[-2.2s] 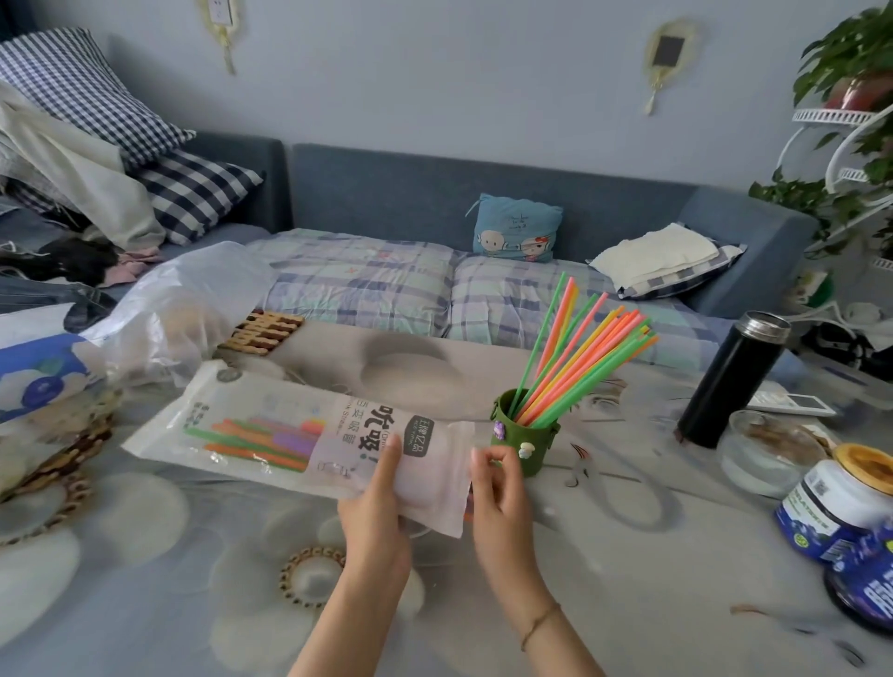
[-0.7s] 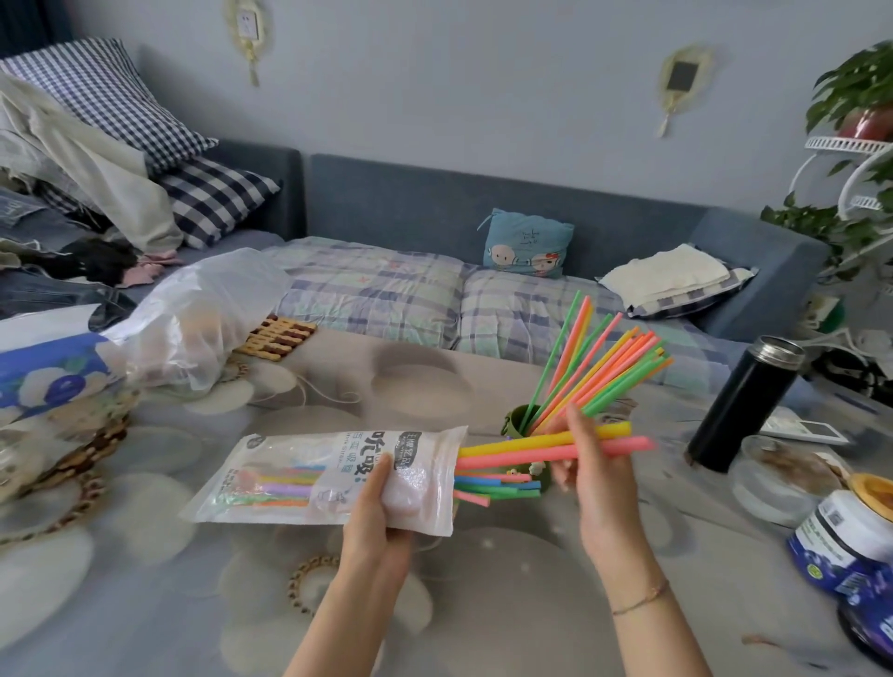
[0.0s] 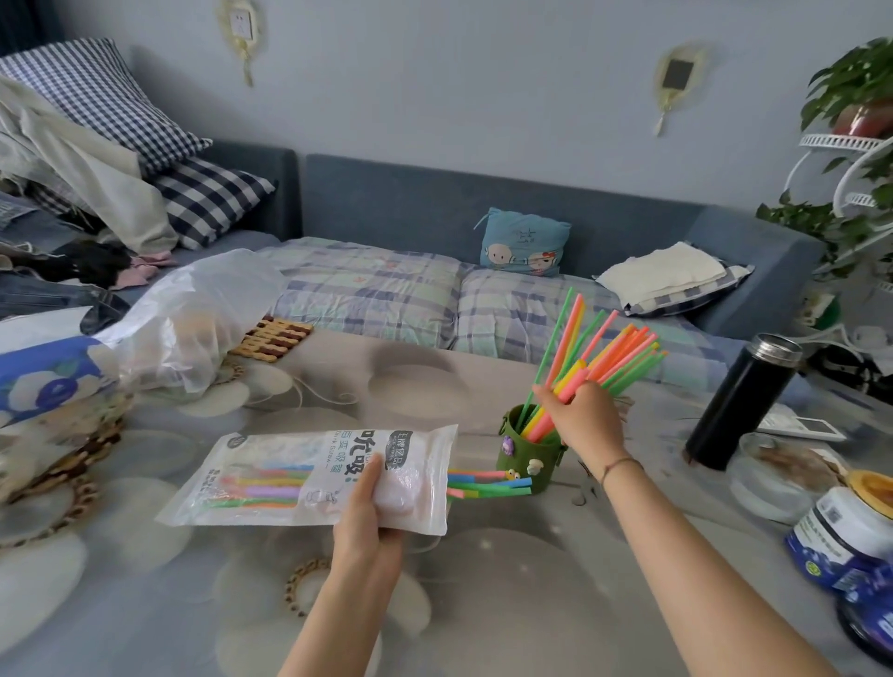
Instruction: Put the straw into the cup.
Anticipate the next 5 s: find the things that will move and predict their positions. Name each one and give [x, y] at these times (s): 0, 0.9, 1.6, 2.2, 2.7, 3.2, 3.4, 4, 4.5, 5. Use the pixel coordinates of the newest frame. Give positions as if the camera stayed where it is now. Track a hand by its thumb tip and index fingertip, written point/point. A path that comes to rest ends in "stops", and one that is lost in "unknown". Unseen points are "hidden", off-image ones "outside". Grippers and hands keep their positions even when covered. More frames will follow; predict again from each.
translucent plastic straw package: [321, 480] [321, 485] [339, 489] [328, 483] [292, 489] [272, 492] [272, 489] [281, 486] [280, 484] [271, 479]
bunch of green, pink, blue and yellow straws: [398, 483] [475, 470] [542, 475] [627, 392] [694, 361] [613, 342] [571, 360] [566, 381] [565, 388] [573, 383]
bunch of purple, orange and green straws: [272, 494] [275, 505] [290, 502] [271, 500] [252, 503] [244, 505] [247, 502] [250, 499] [249, 497] [241, 495]
left hand: [389, 452]/[387, 446] [390, 456]/[389, 449] [411, 464]/[407, 457] [389, 452]/[394, 444] [374, 459]/[367, 458] [363, 462]/[344, 476] [366, 461]/[349, 471] [372, 460]/[355, 465] [371, 458]/[355, 463] [363, 453]/[345, 456]
right hand: [533, 382]/[556, 413] [553, 427]/[558, 440] [500, 444]/[493, 465] [601, 356]/[585, 392] [663, 324]/[638, 365] [580, 321]/[582, 374] [540, 359]/[563, 390] [577, 321]/[596, 312] [575, 327]/[574, 306] [536, 438]/[514, 442]

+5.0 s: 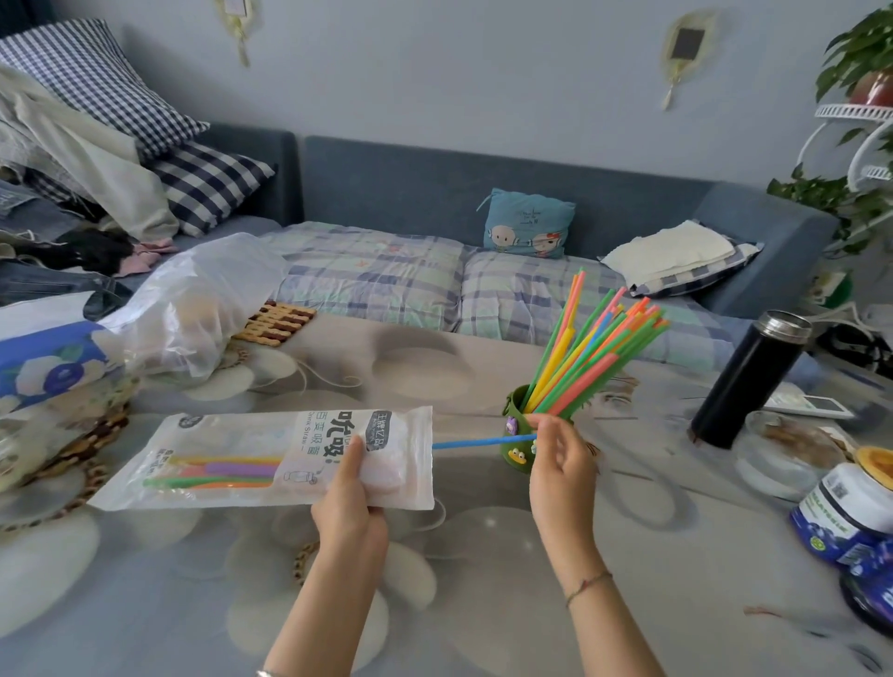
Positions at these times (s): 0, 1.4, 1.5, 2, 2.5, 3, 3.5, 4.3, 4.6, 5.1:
translucent plastic straw package: [276, 459] [308, 452] [313, 452] [319, 449] [301, 453] [298, 451] [301, 449] [300, 447] [300, 443] [294, 449]
bunch of blue, yellow, orange and pink straws: [265, 466] [460, 460] [464, 459] [536, 457] [699, 362] [673, 322] [572, 339] [549, 348] stops
bunch of purple, orange and green straws: [247, 475] [363, 477] [368, 478] [368, 477] [350, 476] [351, 474] [353, 476] [351, 475] [355, 474] [370, 474]
left hand: [367, 433]/[349, 436] [380, 429]/[373, 426] [385, 431]/[378, 427] [392, 421]/[387, 430] [375, 431]/[367, 429] [373, 429]/[366, 433] [377, 428]/[363, 431] [375, 427]/[364, 427] [379, 428]/[371, 424] [380, 434]/[362, 430]
right hand: [540, 416]/[518, 421] [540, 421]/[535, 435] [500, 434]/[500, 441] [536, 424]/[516, 444] [652, 337]/[626, 369] [637, 306]/[625, 361] [534, 357]/[565, 386] [534, 378]/[559, 353] [522, 435]/[504, 446] [461, 464]/[464, 476]

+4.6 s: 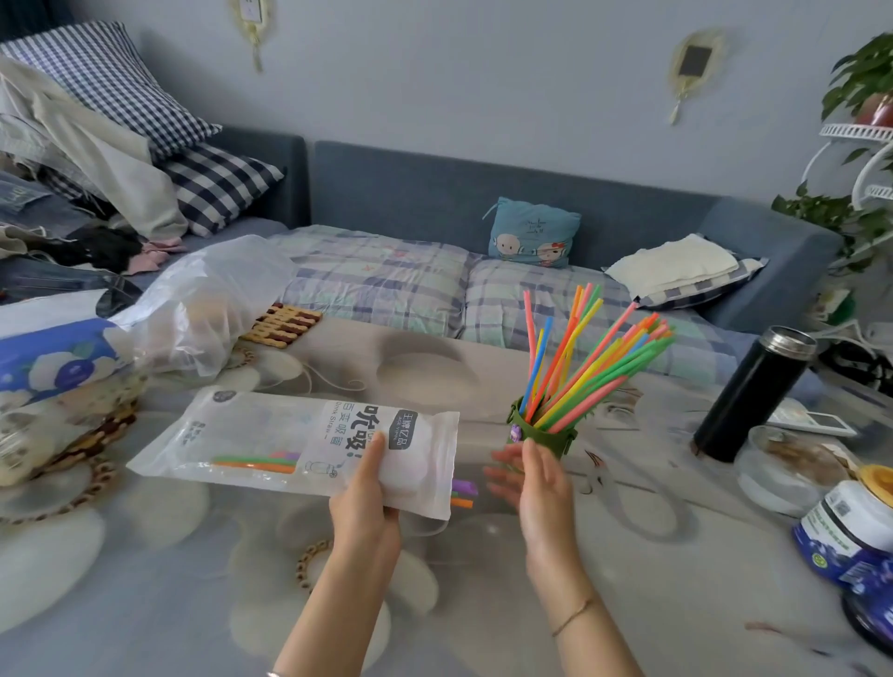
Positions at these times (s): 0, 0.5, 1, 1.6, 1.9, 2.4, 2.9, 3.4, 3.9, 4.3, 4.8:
translucent plastic straw package: [307, 445] [301, 451] [314, 463] [314, 465] [305, 470] [306, 467] [309, 467] [303, 468] [312, 468] stops
bunch of purple, orange and green straws: [360, 477] [376, 479] [477, 481] [603, 450] [693, 399] [602, 360] [576, 364] [572, 376] [576, 374] [569, 364] [561, 359]
pair of thick pink and green straws: hidden [268, 467] [297, 483] [294, 486] [281, 489] stops
left hand: [385, 433]/[377, 428] [386, 439]/[368, 435] [391, 439]/[378, 441] [394, 440]/[384, 446] [383, 440]/[372, 445] [388, 443]/[374, 448] [388, 442]/[372, 445] [387, 442]/[370, 444] [393, 442]/[376, 445] stops
right hand: [527, 443]/[509, 454] [466, 471]/[469, 483] [481, 459]/[475, 468] [555, 429]/[535, 449] [645, 376]/[604, 404] [562, 360]/[552, 378] [543, 360]/[546, 380] [542, 353]/[559, 385] [530, 394]/[630, 370] [521, 363]/[595, 342] [535, 363]/[558, 354]

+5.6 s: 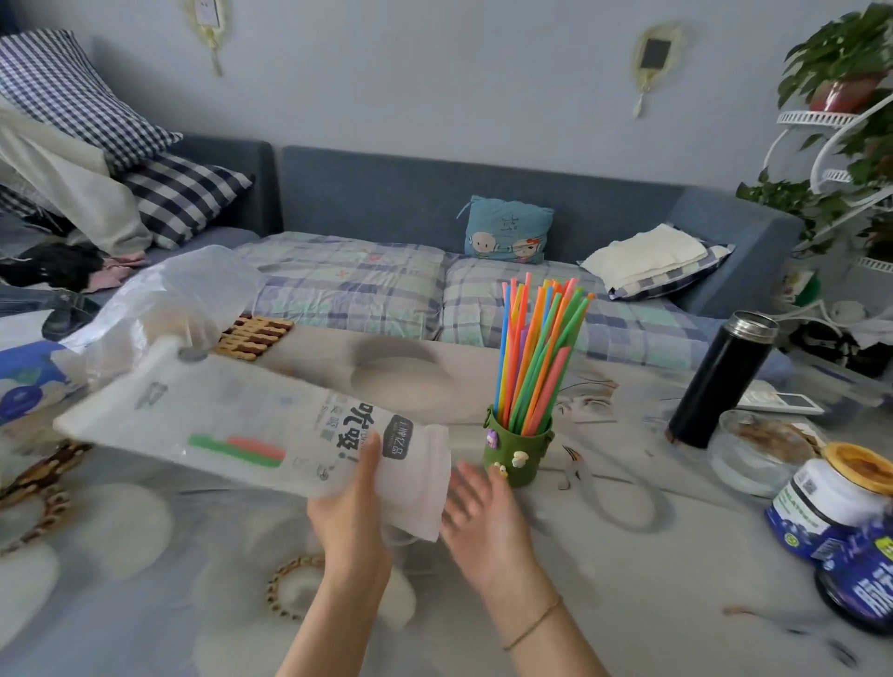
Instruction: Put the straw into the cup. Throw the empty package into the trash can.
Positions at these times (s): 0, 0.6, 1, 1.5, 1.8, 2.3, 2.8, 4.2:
translucent plastic straw package: [268, 430] [293, 357] [248, 455] [269, 454] [289, 448] [297, 439] [351, 414] hidden
pair of thick pink and green straws: [251, 451] [420, 530] [463, 478] [599, 368] [558, 372] [545, 390] stops
left hand: [375, 435]/[351, 429] [390, 424]/[372, 415] [346, 438]/[325, 439] [359, 440]/[345, 441] [371, 436]/[360, 433] [371, 432]/[363, 426] [398, 432]/[400, 422] unknown
right hand: [483, 465]/[454, 462] [419, 505]/[410, 526] [490, 453]/[487, 467] [634, 336]/[609, 353] [535, 365]/[546, 392] [530, 391]/[552, 394] [481, 462]/[466, 477] unknown

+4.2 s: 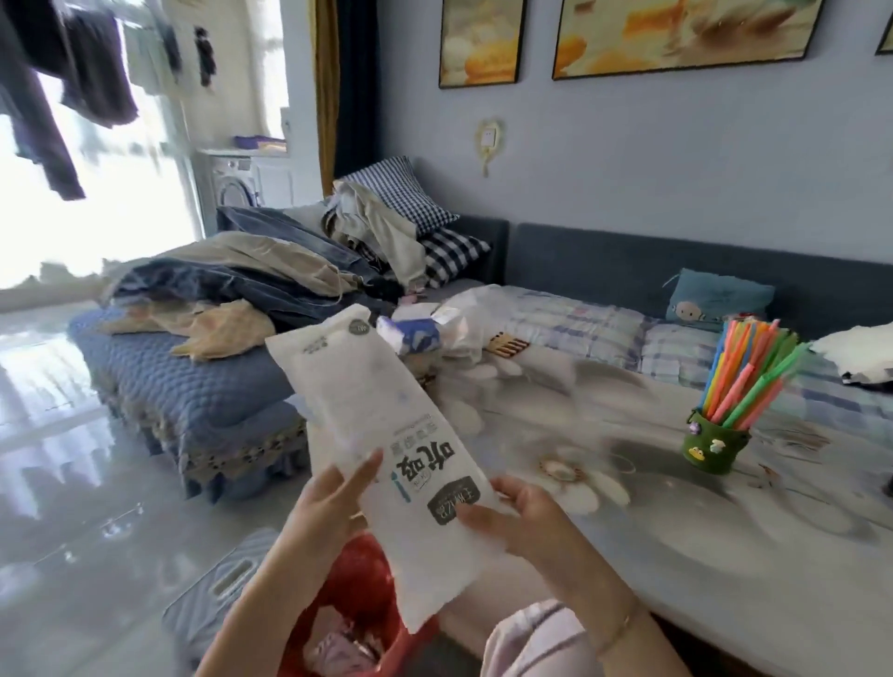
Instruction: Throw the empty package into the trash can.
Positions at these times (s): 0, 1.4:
translucent plastic straw package: [391, 454] [363, 623]
left hand: [395, 453]/[393, 455] [397, 583]/[381, 559]
right hand: [452, 518]/[456, 494] [422, 568]/[421, 564]

